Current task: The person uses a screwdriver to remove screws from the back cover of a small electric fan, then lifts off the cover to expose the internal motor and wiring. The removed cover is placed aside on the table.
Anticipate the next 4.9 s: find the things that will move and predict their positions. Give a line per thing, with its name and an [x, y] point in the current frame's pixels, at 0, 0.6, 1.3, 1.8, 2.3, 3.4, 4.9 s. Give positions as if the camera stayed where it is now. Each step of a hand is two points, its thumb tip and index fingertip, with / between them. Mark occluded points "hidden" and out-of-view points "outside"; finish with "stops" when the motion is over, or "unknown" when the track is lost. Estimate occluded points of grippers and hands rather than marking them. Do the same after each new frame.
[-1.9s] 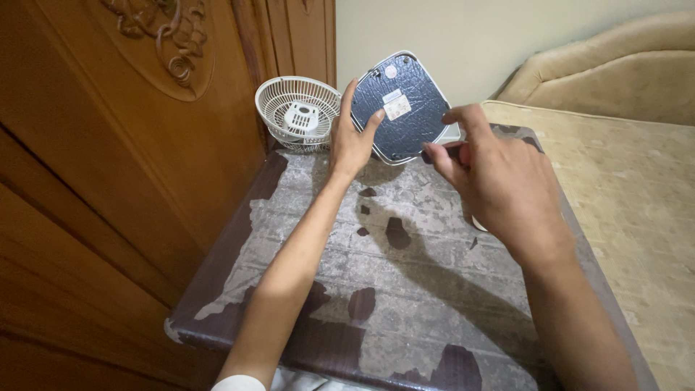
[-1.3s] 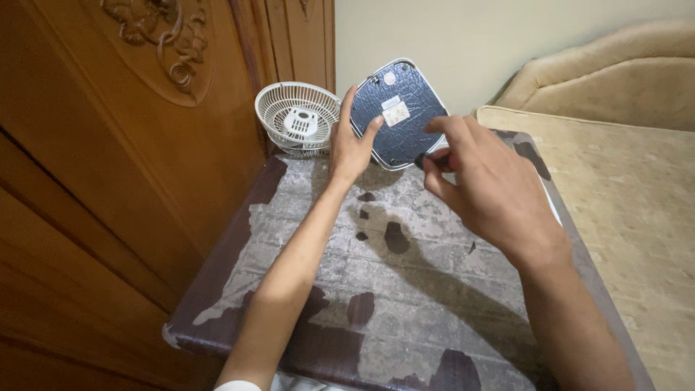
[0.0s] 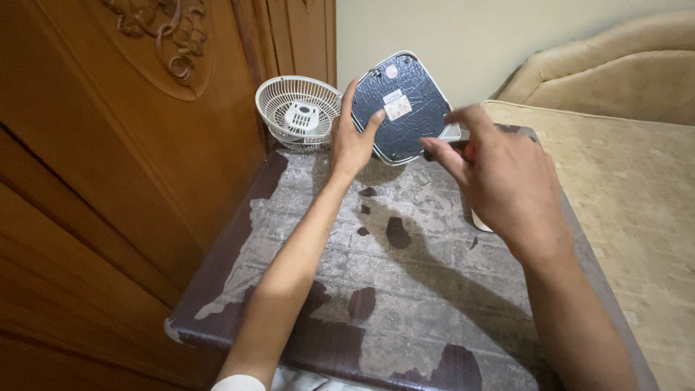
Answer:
red and black screwdriver: [452, 152] [444, 151] [452, 153] [451, 151] [446, 150] [450, 148] [577, 129]
right hand: [436, 160]/[462, 130] [419, 153]/[433, 106] [434, 158]/[458, 132] [437, 155]/[458, 128] [414, 145]/[431, 98] [440, 145]/[458, 106] [592, 123]/[620, 104]

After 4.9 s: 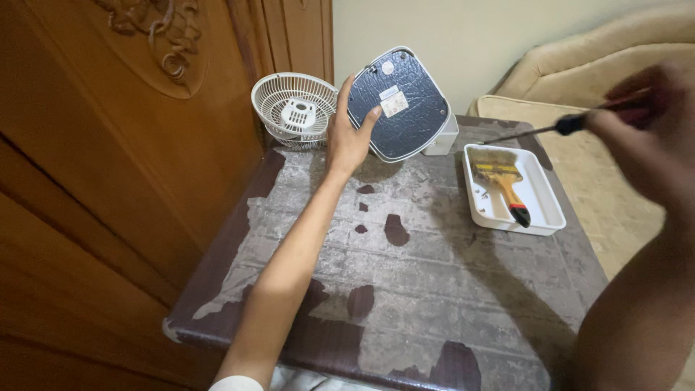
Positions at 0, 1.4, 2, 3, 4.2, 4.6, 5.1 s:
red and black screwdriver: [576, 123] [554, 152] [549, 151] [524, 102] [512, 105] [508, 105] [497, 108]
small metal screw: [481, 143] [501, 194] [503, 191] hidden hidden hidden hidden
right hand: [591, 116]/[619, 97] [562, 131]/[579, 128] [555, 132]/[569, 130] [553, 90]/[566, 95] [535, 91]/[549, 99] [526, 89]/[541, 96] [494, 99]/[518, 94]

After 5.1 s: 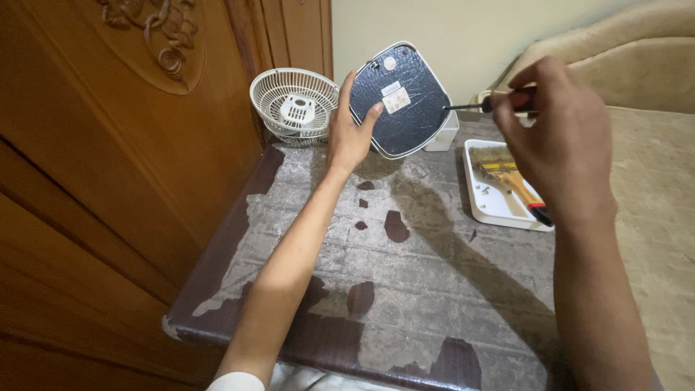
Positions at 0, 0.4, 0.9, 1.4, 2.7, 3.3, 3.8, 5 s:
right hand: [494, 94]/[519, 89] [504, 105]/[529, 82] [507, 94]/[526, 66] [521, 97]/[562, 56] [509, 101]/[545, 58] [514, 106]/[550, 53] [516, 95]/[541, 35] [511, 95]/[551, 62]

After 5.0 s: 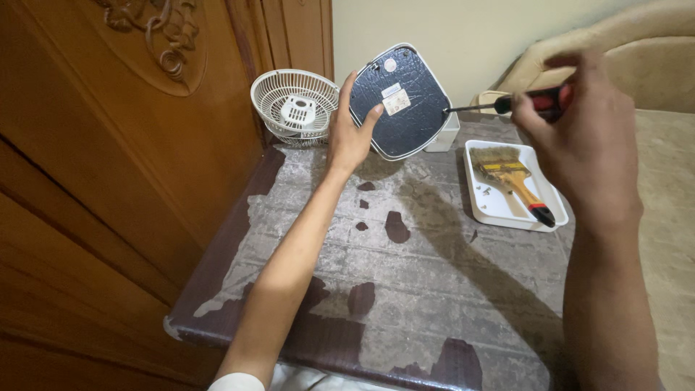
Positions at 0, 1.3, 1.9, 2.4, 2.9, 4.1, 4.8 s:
small white fan with dark base plate: [399, 102] [399, 102] [398, 103] [397, 103] [399, 102] [402, 114] [410, 118]
red and black screwdriver: [507, 104] [538, 110] [566, 155] [562, 153] [565, 148] [511, 86] [501, 87]
small metal screw: hidden [456, 124] [507, 196] [508, 191] [515, 210] stops
left hand: [382, 109]/[353, 71] [381, 110]/[353, 73] [380, 110]/[350, 73] [381, 110]/[352, 72] [380, 112]/[351, 75] [384, 119]/[368, 72] [393, 123]/[376, 74]
right hand: [512, 94]/[552, 61] [558, 104]/[586, 79] [575, 138]/[594, 130] [572, 136]/[592, 143] [576, 130]/[597, 132] [532, 87]/[553, 85] [517, 87]/[538, 88]

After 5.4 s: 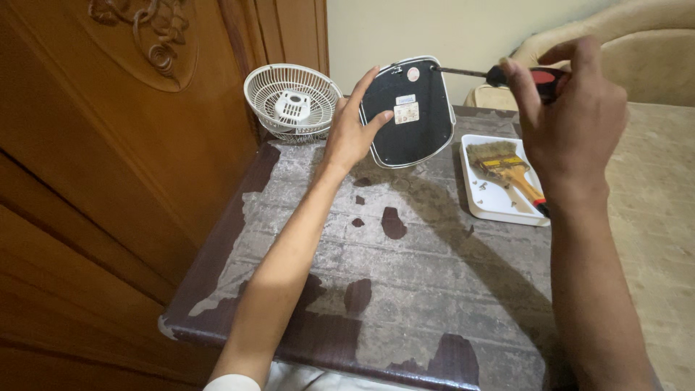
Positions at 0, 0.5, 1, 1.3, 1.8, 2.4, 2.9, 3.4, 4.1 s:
right hand: [511, 75]/[549, 68] [498, 73]/[541, 64] [520, 85]/[543, 77] [529, 77]/[573, 46] [524, 71]/[555, 49] [531, 72]/[569, 38] [527, 73]/[565, 53] [525, 74]/[558, 47] [528, 68]/[558, 51]

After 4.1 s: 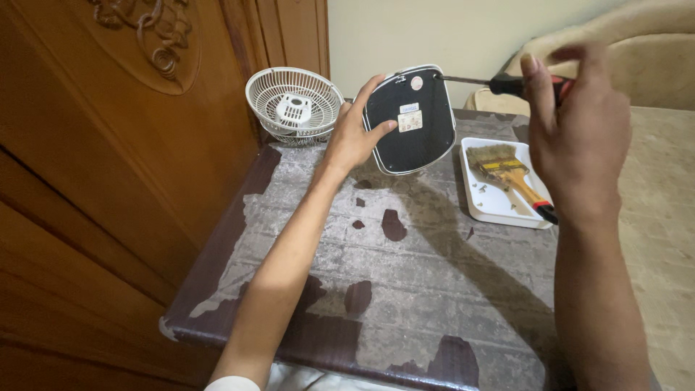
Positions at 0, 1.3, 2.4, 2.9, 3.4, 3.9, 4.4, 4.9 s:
right hand: [528, 72]/[558, 56] [519, 85]/[546, 71] [514, 93]/[553, 42] [522, 82]/[555, 44] [530, 75]/[560, 47] [522, 78]/[558, 54] [517, 78]/[544, 61] [524, 81]/[554, 66]

